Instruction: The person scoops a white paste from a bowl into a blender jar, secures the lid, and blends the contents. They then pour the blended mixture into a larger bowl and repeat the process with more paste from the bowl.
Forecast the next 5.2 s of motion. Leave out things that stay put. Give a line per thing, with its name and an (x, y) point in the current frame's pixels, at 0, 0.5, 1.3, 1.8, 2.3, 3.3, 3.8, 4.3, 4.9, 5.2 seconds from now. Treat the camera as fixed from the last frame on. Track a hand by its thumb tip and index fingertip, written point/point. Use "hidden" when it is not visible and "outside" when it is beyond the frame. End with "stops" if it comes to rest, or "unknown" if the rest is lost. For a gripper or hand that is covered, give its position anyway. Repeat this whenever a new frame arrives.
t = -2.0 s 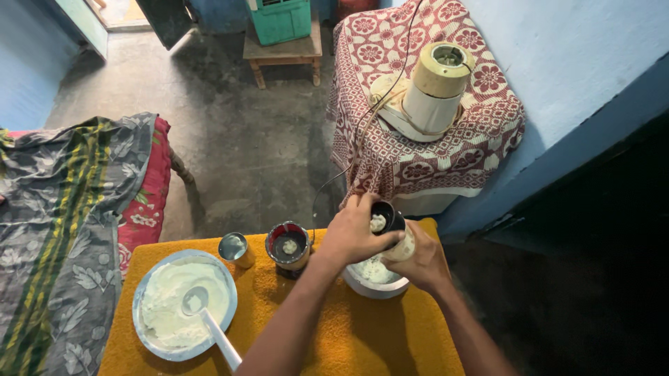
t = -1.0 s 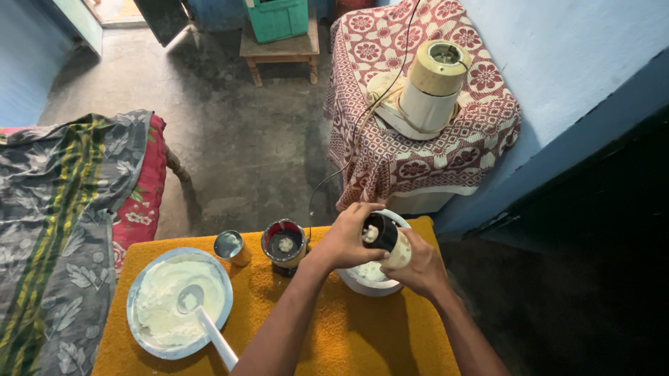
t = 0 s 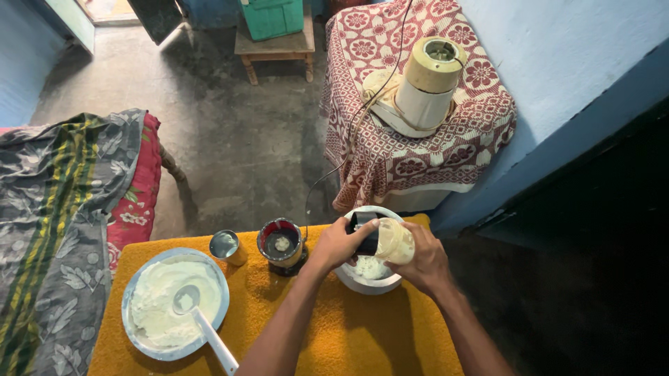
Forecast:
black blender blade lid: (363, 234) (357, 231) (354, 246) (346, 244) (347, 244) (347, 246) (347, 246) (348, 245) (348, 249) (354, 243)
left hand: (376, 223)/(356, 228) (376, 235)/(344, 218) (371, 261)/(341, 230) (361, 246)/(335, 234) (361, 244)/(335, 234) (358, 245)/(336, 238) (359, 245)/(338, 237) (361, 247)/(336, 238) (367, 256)/(341, 237) (374, 261)/(345, 225)
right hand: (387, 264)/(400, 223) (395, 257)/(407, 225) (400, 265)/(410, 217) (405, 265)/(402, 224) (403, 266)/(402, 221) (402, 264)/(401, 232) (398, 260)/(397, 228) (391, 259)/(393, 225) (395, 251)/(409, 226) (412, 235)/(422, 227)

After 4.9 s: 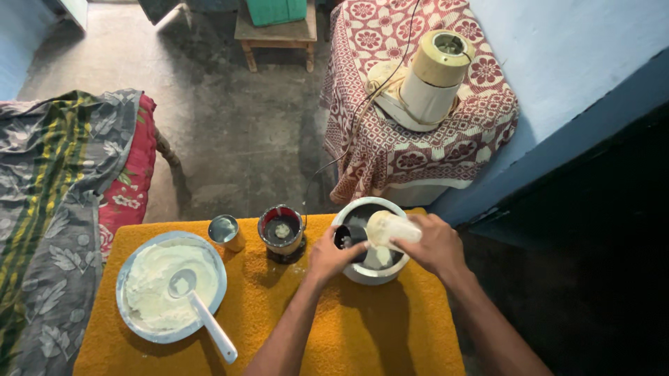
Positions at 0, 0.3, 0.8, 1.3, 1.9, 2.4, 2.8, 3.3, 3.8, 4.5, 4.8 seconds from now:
translucent plastic blender jar: (393, 230) (406, 231) (406, 241) (401, 237) (394, 267) (355, 290) (344, 289) (259, 297) (148, 292) (132, 298) (131, 296)
black blender blade lid: (348, 240) (355, 234) (359, 242) (357, 237) (329, 269) (292, 290) (294, 297) (281, 298) (260, 299) stops
long-handled steel ladle: (201, 310) (201, 310) (201, 310) (201, 310) (201, 310) (201, 310) (201, 310) (201, 310) (216, 306) (188, 280) (191, 279)
left hand: (367, 248)/(341, 228) (374, 252)/(346, 216) (375, 261)/(351, 220) (376, 253)/(349, 219) (347, 279)/(317, 249) (308, 301)/(279, 276) (309, 310)/(277, 289) (276, 314)/(254, 279) (178, 298)/(140, 281) (154, 306)/(109, 292) (153, 305)/(110, 290)
right hand: (395, 243)/(409, 219) (413, 228)/(422, 220) (408, 243)/(423, 228) (403, 249)/(420, 227) (406, 283)/(395, 268) (342, 311)/(350, 272) (332, 310)/(338, 274) (253, 322)/(258, 280) (226, 323)/(233, 319) (211, 293)/(204, 285) (222, 294)/(211, 286)

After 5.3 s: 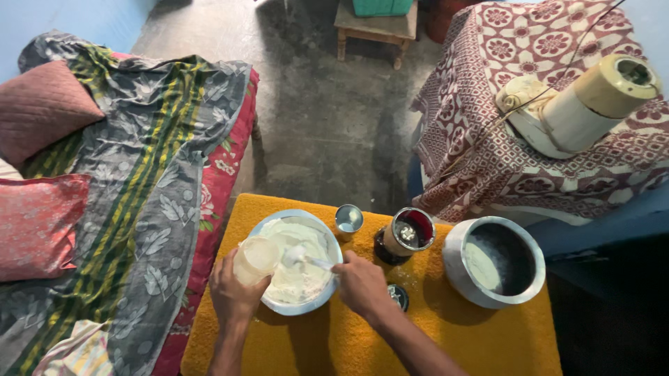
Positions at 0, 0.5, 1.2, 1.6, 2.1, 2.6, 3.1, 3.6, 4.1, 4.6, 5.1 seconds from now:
translucent plastic blender jar: (256, 261) (253, 271) (262, 274) (274, 263) (277, 252) (270, 252) (253, 257) (253, 263) (272, 257) (275, 251) (275, 250)
long-handled steel ladle: (322, 264) (329, 257) (325, 276) (320, 275) (311, 265) (307, 269) (335, 267) (324, 280) (310, 264) (306, 271) (305, 272)
left hand: (268, 275)/(237, 248) (265, 287)/(236, 258) (267, 297)/(247, 257) (276, 290)/(260, 246) (293, 273)/(268, 237) (287, 271)/(258, 238) (264, 274)/(237, 242) (261, 280)/(240, 247) (281, 277)/(256, 243) (291, 269)/(259, 238) (291, 269)/(259, 239)
right hand: (342, 279)/(332, 270) (352, 273)/(343, 264) (357, 294)/(349, 289) (357, 291)/(346, 285) (351, 296)/(343, 284) (345, 300)/(337, 287) (360, 287)/(358, 276) (353, 300)/(349, 292) (347, 293)/(342, 282) (344, 301)/(340, 288) (344, 304)/(340, 289)

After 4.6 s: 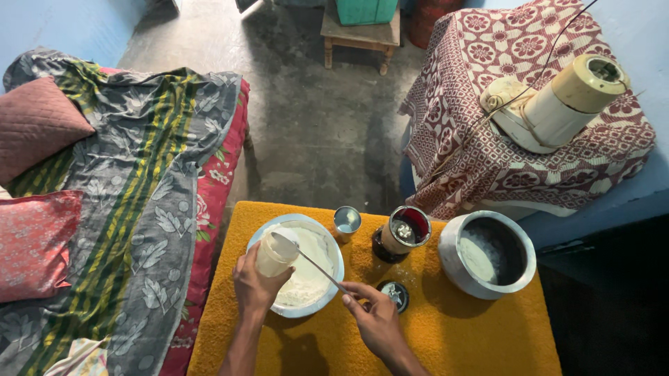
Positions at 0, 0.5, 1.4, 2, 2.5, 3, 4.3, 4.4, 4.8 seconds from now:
translucent plastic blender jar: (276, 254) (276, 253) (277, 254) (249, 257) (273, 262) (348, 276) (402, 277) stops
black blender blade lid: (393, 297) (393, 297) (393, 297) (393, 297) (393, 297) (405, 299) (536, 268) (536, 269) (548, 273)
long-handled steel ladle: (314, 264) (315, 265) (316, 261) (338, 259) (331, 283) (350, 278) stops
left hand: (293, 271)/(260, 242) (292, 271)/(259, 242) (289, 275)/(260, 242) (278, 269)/(249, 250) (293, 275)/(261, 249) (357, 289)/(339, 252) (411, 300)/(406, 253) (411, 301)/(404, 254) (416, 308)/(408, 258)
right hand: (346, 299)/(342, 286) (347, 301)/(341, 288) (349, 300)/(344, 286) (365, 298)/(355, 287) (351, 299)/(351, 301) (378, 314)/(401, 282) (439, 304)/(423, 249) (436, 304)/(423, 252) (439, 304)/(415, 259)

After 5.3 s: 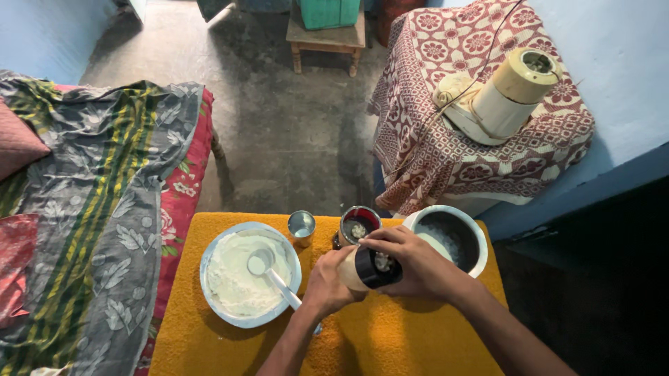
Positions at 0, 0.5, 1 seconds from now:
right hand: (380, 297)/(361, 247) (373, 274)/(391, 235) (369, 284)/(376, 240)

